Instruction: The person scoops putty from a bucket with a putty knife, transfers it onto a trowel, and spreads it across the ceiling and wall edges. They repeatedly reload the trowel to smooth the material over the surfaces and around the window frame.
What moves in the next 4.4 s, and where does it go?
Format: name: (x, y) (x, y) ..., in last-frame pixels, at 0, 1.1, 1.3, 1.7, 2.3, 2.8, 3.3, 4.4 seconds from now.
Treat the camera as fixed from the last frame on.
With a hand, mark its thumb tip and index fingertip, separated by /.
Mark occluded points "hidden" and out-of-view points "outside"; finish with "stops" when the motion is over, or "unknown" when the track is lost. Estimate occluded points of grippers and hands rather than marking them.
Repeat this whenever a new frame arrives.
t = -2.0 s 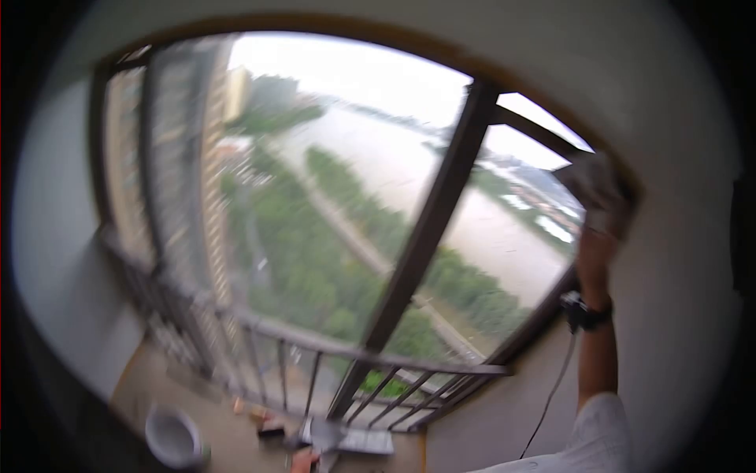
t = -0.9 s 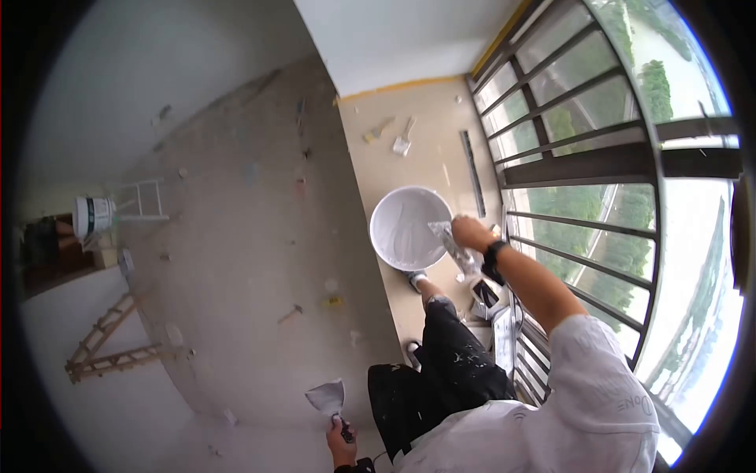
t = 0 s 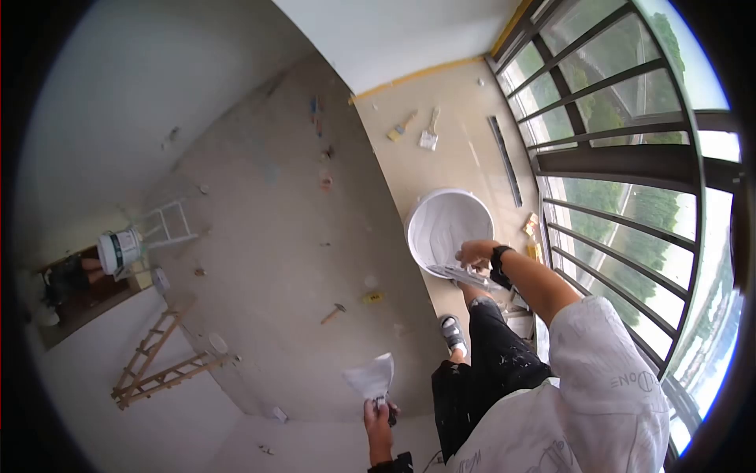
rectangular steel plastering trowel: (465, 276) (585, 468) outside outside outside hidden hidden hidden
wide putty knife with dark handle: (373, 382) outside outside outside hidden outside hidden hidden
left hand: (379, 403)/(381, 403) outside outside outside unknown
right hand: (463, 269)/(464, 265) (581, 471)/(589, 468) outside outside outside unknown

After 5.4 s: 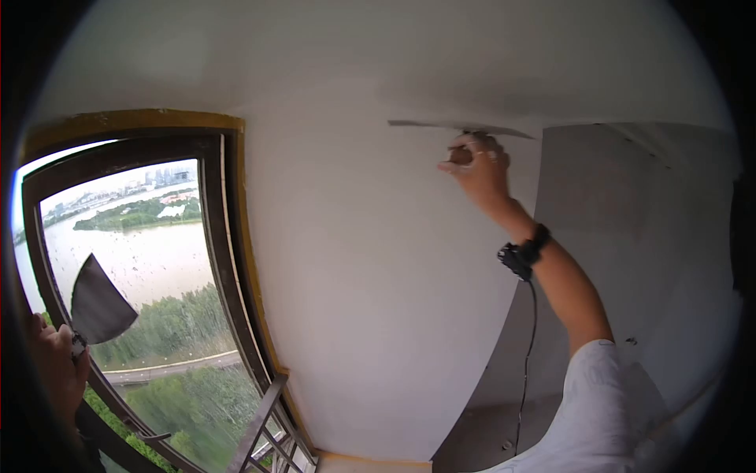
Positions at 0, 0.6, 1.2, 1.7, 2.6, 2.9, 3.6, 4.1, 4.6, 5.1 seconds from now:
rectangular steel plastering trowel: (462, 131) (463, 85) (546, 152) (546, 130) (487, 129) (511, 116) (505, 339) (434, 396) (373, 417) (348, 413)
wide putty knife with dark handle: (98, 309) (98, 310) (99, 308) (94, 307) (97, 311) (97, 312) (428, 412) (382, 435) (321, 403) outside
left hand: (71, 356)/(61, 338) (81, 353)/(68, 354) (74, 348)/(60, 326) (73, 355)/(55, 329) (78, 353)/(63, 336) (84, 357)/(68, 355) (401, 428)/(406, 443) (356, 453)/(371, 466) (321, 445)/(315, 438) outside
right hand: (443, 166)/(457, 146) (433, 131)/(455, 109) (527, 176)/(539, 163) (528, 154)/(538, 138) (468, 152)/(482, 138) (488, 146)/(501, 135) (541, 306)/(527, 336) (436, 364)/(445, 383) (374, 414)/(367, 414) (359, 421)/(342, 421)

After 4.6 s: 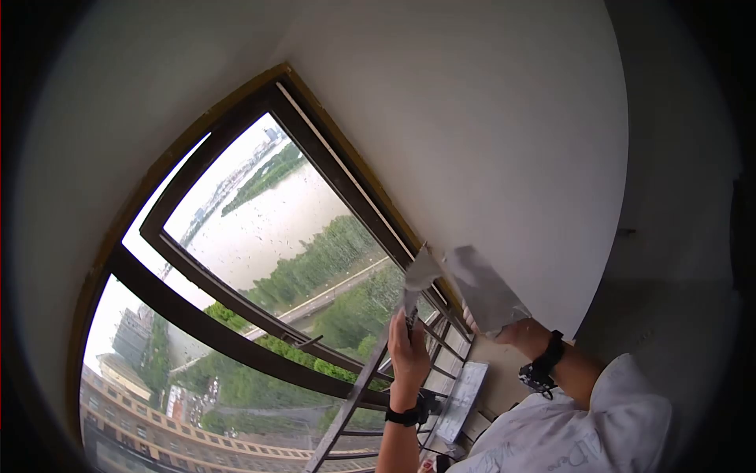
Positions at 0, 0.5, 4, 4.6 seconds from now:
rectangular steel plastering trowel: (486, 291) (428, 289) hidden (382, 272)
wide putty knife with dark handle: (418, 280) (374, 369) hidden (376, 302)
left hand: (416, 323)/(412, 315) (382, 383)/(376, 369) unknown
right hand: (488, 287)/(479, 287) (437, 297)/(424, 298) unknown

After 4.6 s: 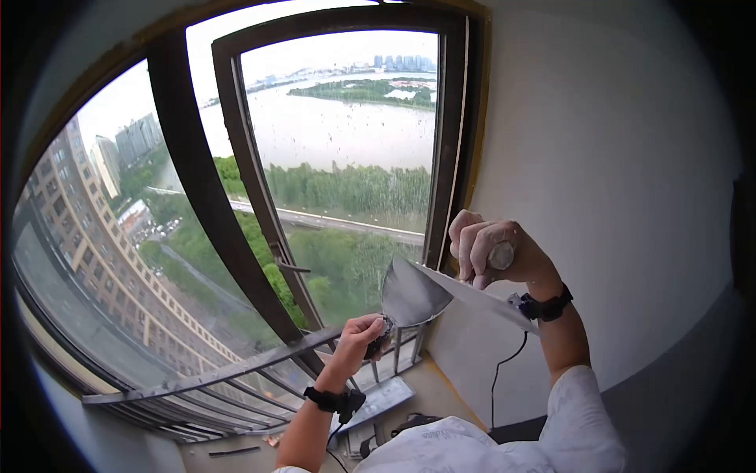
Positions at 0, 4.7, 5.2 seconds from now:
rectangular steel plastering trowel: (475, 297) hidden (457, 307)
wide putty knife with dark handle: (410, 299) hidden (405, 337)

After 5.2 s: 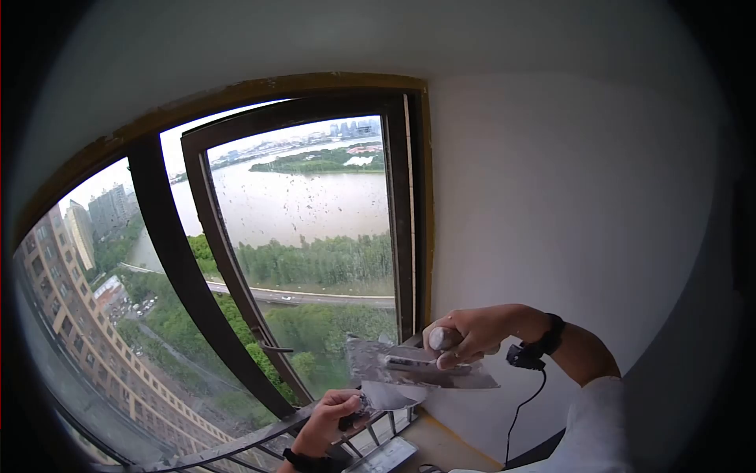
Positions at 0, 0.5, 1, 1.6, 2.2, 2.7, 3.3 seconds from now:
rectangular steel plastering trowel: (422, 364) (510, 226) (403, 290) (416, 88) (411, 70) (447, 135) (411, 95)
wide putty knife with dark handle: (385, 396) (386, 284) (376, 273) (240, 242) (267, 226) (268, 236) (261, 321)
left hand: (351, 396)/(361, 411) (376, 328)/(381, 321) (355, 323)/(355, 303) (211, 270)/(214, 252) (237, 242)/(240, 227) (240, 249)/(242, 236) (227, 334)/(228, 321)
right hand: (442, 367)/(442, 358) (536, 250)/(507, 261) (416, 331)/(411, 292) (400, 114)/(409, 102) (399, 98)/(405, 82) (449, 151)/(451, 145) (421, 99)/(421, 109)

